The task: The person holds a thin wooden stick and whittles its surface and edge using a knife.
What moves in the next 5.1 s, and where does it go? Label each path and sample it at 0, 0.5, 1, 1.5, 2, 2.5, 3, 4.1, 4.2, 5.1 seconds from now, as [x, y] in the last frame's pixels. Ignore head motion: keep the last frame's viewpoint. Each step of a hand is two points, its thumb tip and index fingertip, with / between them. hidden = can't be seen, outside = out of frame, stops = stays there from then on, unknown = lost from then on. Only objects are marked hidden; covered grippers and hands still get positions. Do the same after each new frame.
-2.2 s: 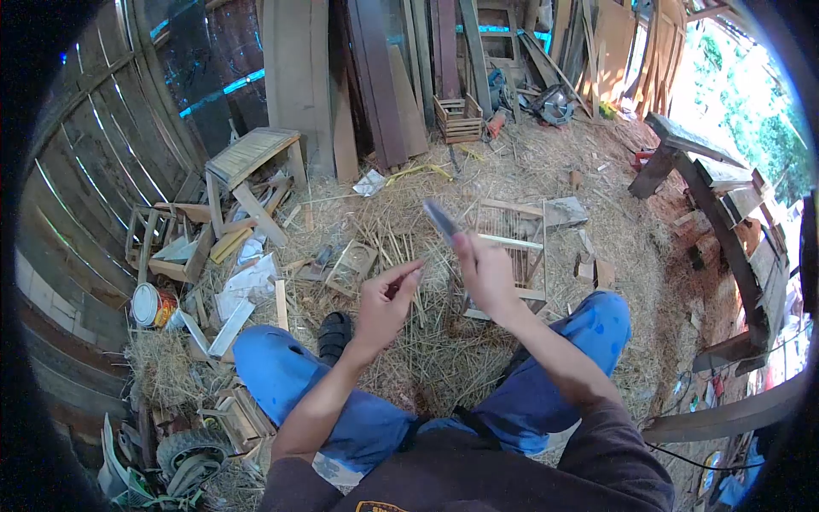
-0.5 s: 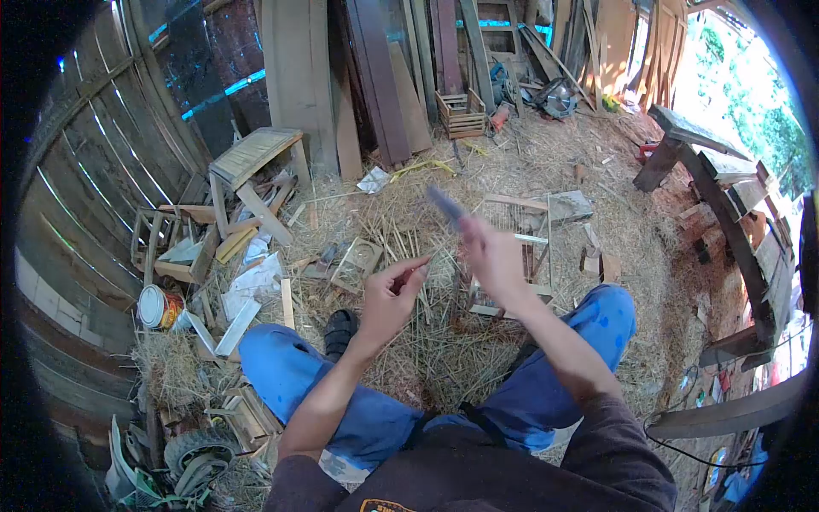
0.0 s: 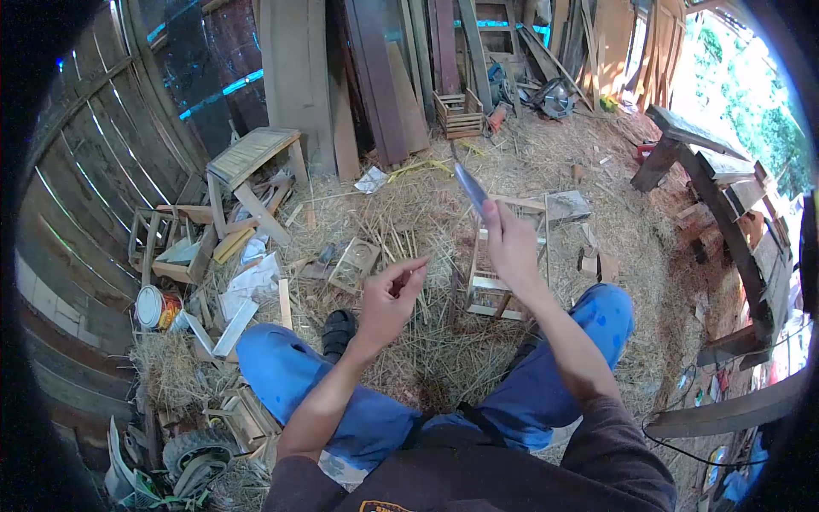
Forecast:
knife with dark handle: [480, 200] [470, 207] [439, 235] [467, 205] [448, 227] [459, 212] [465, 247] [447, 248] [422, 258] [426, 261]
thin wooden stick: [429, 256] [427, 263] [426, 261] [429, 254] [427, 257] [431, 255] [407, 261] [413, 260] [415, 246] [423, 271]
left hand: [423, 271]/[427, 257] [420, 279]/[424, 266] [420, 272]/[425, 259] [420, 268]/[424, 256] [421, 273]/[425, 260] [423, 271]/[427, 261] [398, 269]/[399, 263] [407, 259]/[415, 260] [411, 264]/[418, 266] [418, 272]/[422, 273]
right hand: [486, 206]/[491, 223] [477, 219]/[481, 228] [455, 233]/[460, 240] [474, 216]/[480, 225] [467, 231]/[467, 232] [464, 227]/[463, 229] [455, 258]/[469, 253] [449, 249]/[445, 240] [436, 266]/[437, 247] [434, 268]/[439, 246]

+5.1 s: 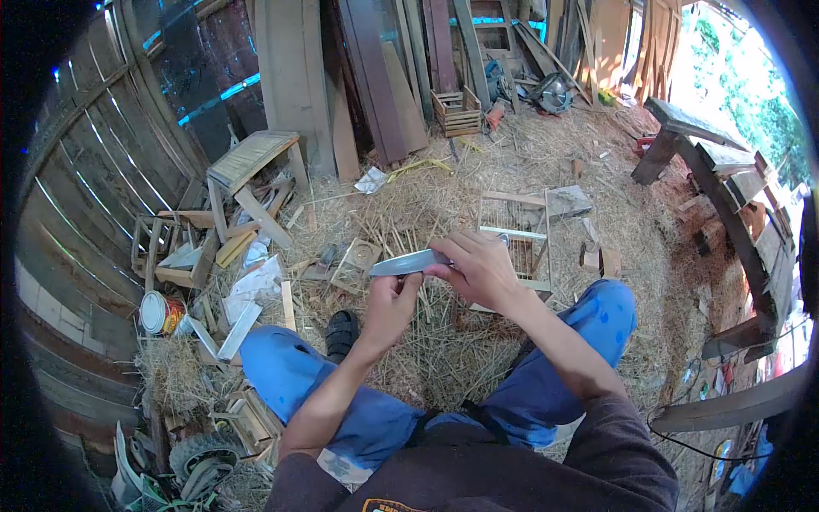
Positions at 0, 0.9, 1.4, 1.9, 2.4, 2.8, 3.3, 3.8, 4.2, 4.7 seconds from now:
knife with dark handle: [425, 260] [443, 240] [429, 267] [448, 239] [444, 252] [443, 246] [430, 258] [443, 243] [423, 276] [431, 277]
thin wooden stick: [422, 270] [422, 255] [420, 280] [428, 255] [433, 269] [432, 265] [420, 271] [428, 260] [418, 292] [423, 292]
left hand: [417, 271]/[421, 271] [417, 268]/[425, 274] [420, 279]/[430, 262] [421, 277]/[433, 271] [427, 289]/[435, 265] [427, 287]/[433, 261] [423, 275]/[431, 270] [420, 281]/[428, 261] stops
right hand: [433, 267]/[437, 244] [446, 253]/[454, 229] [434, 273]/[441, 247] [445, 259]/[458, 234] [444, 264]/[452, 240] [436, 258]/[441, 246] [427, 272]/[433, 250] [446, 253]/[453, 230] [421, 290]/[425, 265] [427, 293]/[431, 266]

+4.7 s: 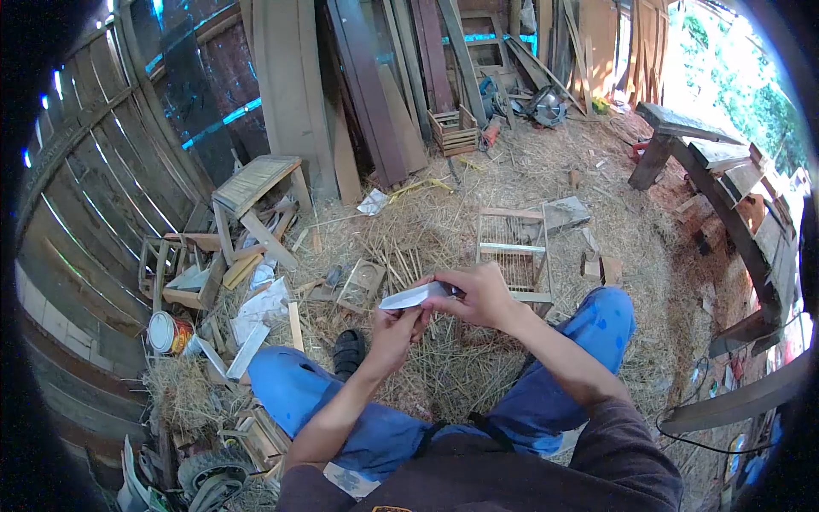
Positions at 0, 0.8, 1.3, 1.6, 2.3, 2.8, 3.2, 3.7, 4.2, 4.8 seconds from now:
knife with dark handle: [430, 292] [435, 284] [433, 289] [437, 280] [440, 279] [429, 299] [431, 296] [440, 282] [445, 273] [442, 272]
thin wooden stick: [424, 307] [426, 299] [428, 306] [427, 297] [428, 294] [422, 314] [423, 313] [431, 299] [430, 290] [427, 289]
left hand: [421, 299]/[428, 280] [421, 298]/[429, 289] [423, 297]/[433, 299] [423, 295]/[429, 293] [421, 291]/[426, 274] [422, 299]/[431, 285] [420, 298]/[426, 279] [428, 302]/[434, 293] [426, 297]/[436, 292] [419, 297]/[427, 284]
right hand: [427, 307]/[430, 282] [436, 298]/[442, 272] [436, 298]/[445, 277] [434, 293]/[455, 279] [436, 292]/[447, 267] [430, 310]/[445, 292] [434, 305]/[449, 287] [438, 295]/[455, 276] [439, 289]/[459, 272] [437, 286]/[457, 269]

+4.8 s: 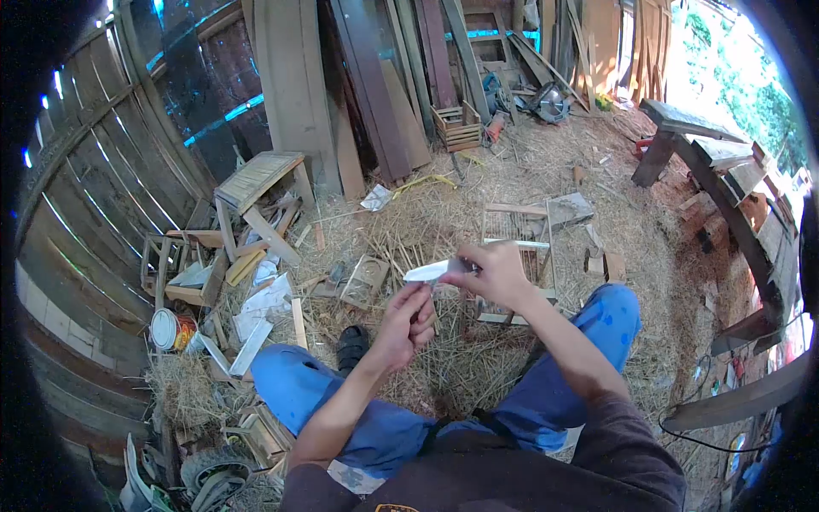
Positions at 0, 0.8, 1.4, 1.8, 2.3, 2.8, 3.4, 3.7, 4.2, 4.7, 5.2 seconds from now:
knife with dark handle: [448, 268] [439, 296] [448, 280] [446, 282] [438, 293] [446, 267] [462, 250] [458, 250] [468, 227] stops
thin wooden stick: [433, 284] [431, 314] [434, 298] [435, 300] [430, 311] [434, 286] [449, 283] [443, 284] [444, 277] stops
left hand: [424, 293]/[433, 279] [431, 299]/[439, 291] [428, 297]/[432, 272] [430, 296]/[434, 271] [429, 298]/[439, 279] [435, 294]/[440, 273] [441, 295]/[450, 284] [437, 291]/[444, 286] [435, 295]/[442, 278] stops
right hand: [442, 282]/[463, 264] [436, 307]/[452, 288] [443, 297]/[467, 276] [445, 290]/[465, 270] [432, 307]/[453, 289] [445, 278]/[464, 264] [447, 263]/[452, 261] [449, 262]/[456, 257] [475, 239]/[472, 249] [472, 235]/[476, 260] [476, 231]/[479, 254]

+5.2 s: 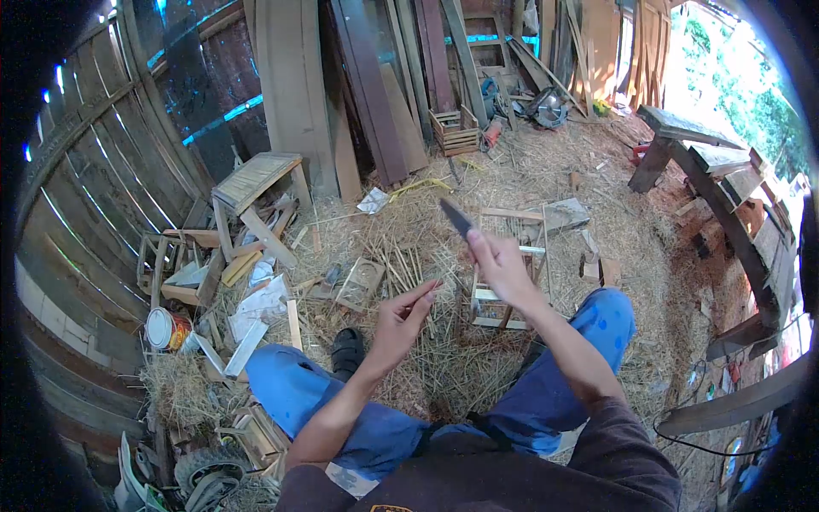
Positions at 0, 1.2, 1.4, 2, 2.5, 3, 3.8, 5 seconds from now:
knife with dark handle: [465, 227] [447, 243] [433, 267] [435, 263] [449, 240] [437, 263] [451, 238] [449, 265]
right hand: [472, 235]/[475, 258] [450, 250]/[457, 265] [443, 270]/[455, 281] [439, 268]/[449, 278] [450, 252]/[458, 262] [445, 264]/[453, 273] [453, 243]/[462, 259] [437, 276]/[451, 276]

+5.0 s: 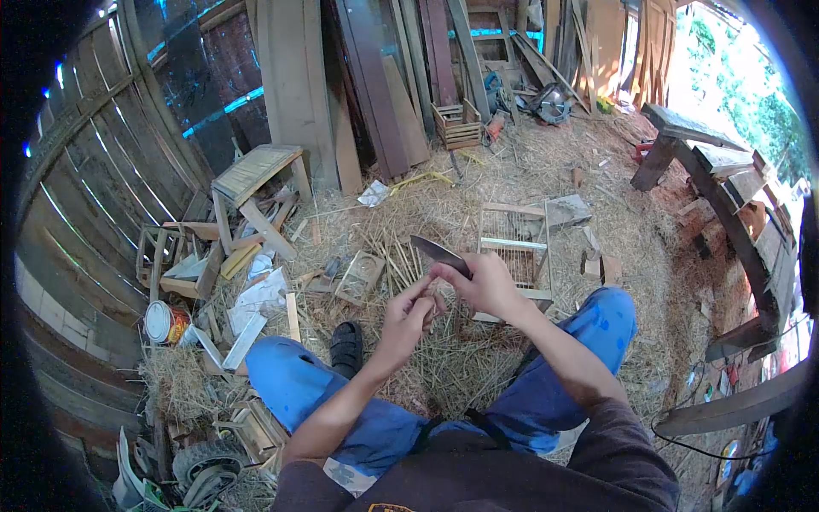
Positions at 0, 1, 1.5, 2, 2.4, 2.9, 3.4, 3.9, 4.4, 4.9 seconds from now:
knife with dark handle: [450, 260] [428, 281] [498, 195] [423, 275] [424, 284] [437, 274] [503, 195] [428, 283] [436, 281] [443, 271]
thin wooden stick: [429, 285] [427, 296] [447, 299] [419, 290] [422, 300] [426, 292] stops
left hand: [430, 297]/[438, 272] [424, 291]/[430, 295] [432, 307]/[443, 294] [414, 285]/[421, 281] [420, 290]/[424, 277] [419, 289]/[420, 282] [421, 296]/[431, 285] [421, 289]/[428, 268] stops
right hand: [438, 271]/[452, 271] [431, 292]/[444, 274] [497, 207]/[508, 204] [430, 287]/[438, 265] [427, 300]/[435, 274] [437, 291]/[449, 263] [500, 206]/[517, 200] [430, 296]/[440, 271] [434, 297]/[447, 269] [441, 287]/[457, 258]

